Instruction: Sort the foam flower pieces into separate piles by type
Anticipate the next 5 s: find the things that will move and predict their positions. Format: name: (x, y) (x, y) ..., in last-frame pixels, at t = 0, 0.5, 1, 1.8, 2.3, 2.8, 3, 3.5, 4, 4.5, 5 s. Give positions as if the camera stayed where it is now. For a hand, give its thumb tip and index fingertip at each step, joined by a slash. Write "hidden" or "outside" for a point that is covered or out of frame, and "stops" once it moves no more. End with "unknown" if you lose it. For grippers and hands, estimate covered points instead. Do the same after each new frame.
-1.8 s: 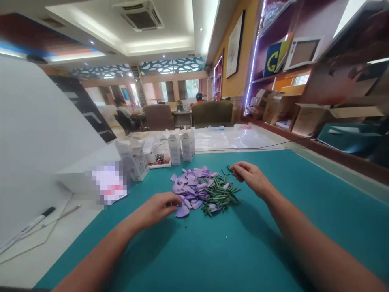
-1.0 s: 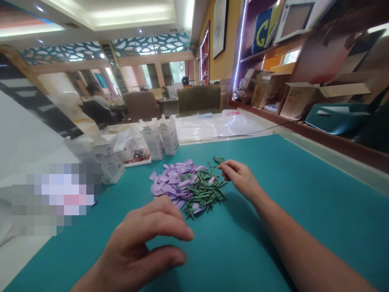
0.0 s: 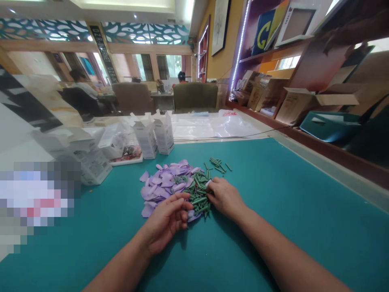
bunch of green stems: hidden hidden (188, 212) (180, 209) (176, 213) (177, 212) (178, 212) (175, 213) (173, 211) (172, 203) (199, 177)
left hand: (186, 202)/(188, 196) (189, 203)/(196, 201) (190, 205)/(194, 213) (179, 196)/(187, 200) (179, 199)/(186, 197) (180, 198)/(185, 197) (179, 196)/(186, 198) (179, 197)/(184, 199) (176, 196)/(182, 193) (171, 189)/(183, 184) (175, 193)/(182, 181)
right hand: (210, 193)/(208, 195) (207, 197)/(206, 198) (194, 192)/(192, 195) (189, 193)/(191, 196) (204, 203)/(199, 203) (206, 202)/(202, 202) (196, 200)/(195, 200) (193, 198)/(191, 197) (198, 192)/(198, 193) (180, 205)/(175, 201) (178, 200)/(174, 192)

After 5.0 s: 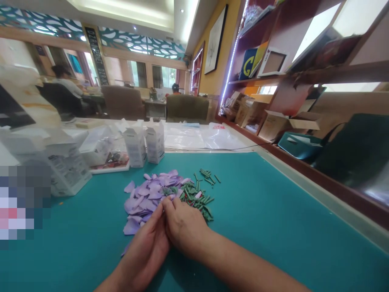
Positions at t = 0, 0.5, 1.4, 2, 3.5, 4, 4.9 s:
bunch of green stems: (188, 189) (205, 172) hidden hidden (208, 172) stops
green stem: (196, 177) (196, 177) (196, 177) (196, 177) (196, 177) (195, 180) (214, 172)
left hand: (165, 206)/(173, 194) (171, 206)/(177, 202) (179, 213)/(181, 223) (181, 213)/(182, 225) (184, 217)/(184, 228) stops
right hand: (168, 214)/(163, 205) (209, 174)/(206, 169) (203, 177)/(198, 171) (207, 173)/(202, 170) (206, 190)/(204, 191) (202, 185)/(194, 181) (217, 173)/(215, 173)

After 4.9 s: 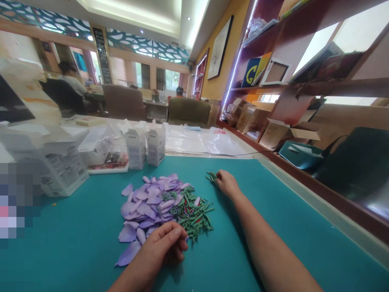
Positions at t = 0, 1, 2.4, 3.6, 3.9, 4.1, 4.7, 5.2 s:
green stem: hidden hidden hidden (189, 196) (212, 172) (224, 176) (229, 183) (227, 184)
right hand: (217, 179)/(216, 179) (185, 201)/(191, 200) (195, 193)/(187, 193) (191, 198)/(186, 199) (213, 174)/(211, 171) (224, 175)/(223, 174) (231, 183)/(229, 182) (225, 188)/(226, 183)

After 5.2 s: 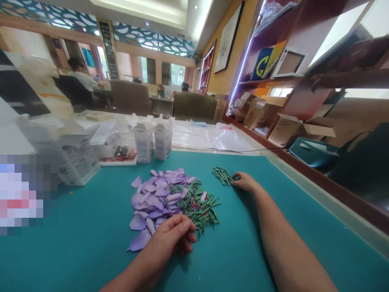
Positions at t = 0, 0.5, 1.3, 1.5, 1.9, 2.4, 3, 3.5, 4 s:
green stem: hidden hidden hidden hidden (189, 197) (230, 172) (222, 174) hidden hidden
left hand: (194, 220)/(193, 231) (197, 225)/(195, 237) (204, 267)/(204, 277) (205, 268)/(205, 278) (205, 268)/(205, 278) (207, 266)/(204, 278) (207, 265)/(203, 278) (206, 266)/(202, 275) (210, 261)/(203, 271)
right hand: (231, 184)/(232, 179) (215, 177)/(213, 177) (190, 203)/(189, 201) (189, 202)/(189, 202) (191, 200)/(193, 199) (231, 172)/(231, 172) (223, 174)/(222, 175) (217, 198)/(211, 198) (223, 197)/(220, 197)

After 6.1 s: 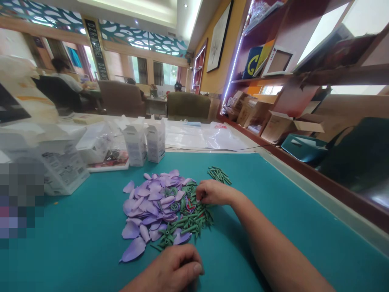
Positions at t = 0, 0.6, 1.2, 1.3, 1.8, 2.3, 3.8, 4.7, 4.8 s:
green stem: hidden (199, 196) (225, 171) (223, 172) hidden hidden hidden hidden hidden
right hand: (205, 202)/(200, 203) (202, 200)/(199, 199) (227, 172)/(225, 169) (226, 172)/(223, 170) (213, 188)/(208, 187) (214, 201)/(211, 199) (206, 197)/(203, 199) (212, 209)/(206, 212) (214, 203)/(209, 206)

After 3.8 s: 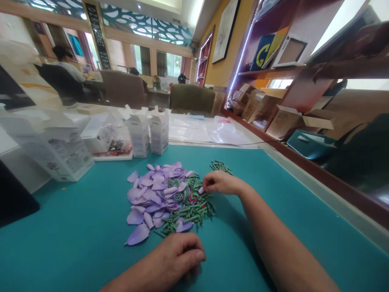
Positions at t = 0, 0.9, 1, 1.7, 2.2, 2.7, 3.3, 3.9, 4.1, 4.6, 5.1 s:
green stem: hidden (204, 200) (206, 195) (227, 170) hidden hidden hidden hidden hidden hidden hidden
green stem: hidden hidden hidden hidden hidden (191, 201) (229, 168) (229, 169) (225, 164) hidden hidden
left hand: (204, 257)/(202, 268) (202, 260)/(203, 271) (202, 260)/(202, 271) (206, 255)/(201, 265) (203, 257)/(202, 268) (201, 261)/(202, 271) (207, 259)/(201, 270) (206, 258)/(201, 269) (204, 260)/(202, 270) (201, 260)/(199, 273) (194, 223)/(184, 242)
right hand: (208, 189)/(205, 191) (214, 200)/(208, 203) (216, 195)/(211, 197) (229, 168)/(229, 171) (213, 173)/(212, 175) (199, 204)/(195, 205) (231, 165)/(229, 165) (232, 167)/(229, 167) (225, 165)/(223, 165) (189, 211)/(186, 209) (204, 181)/(202, 183)

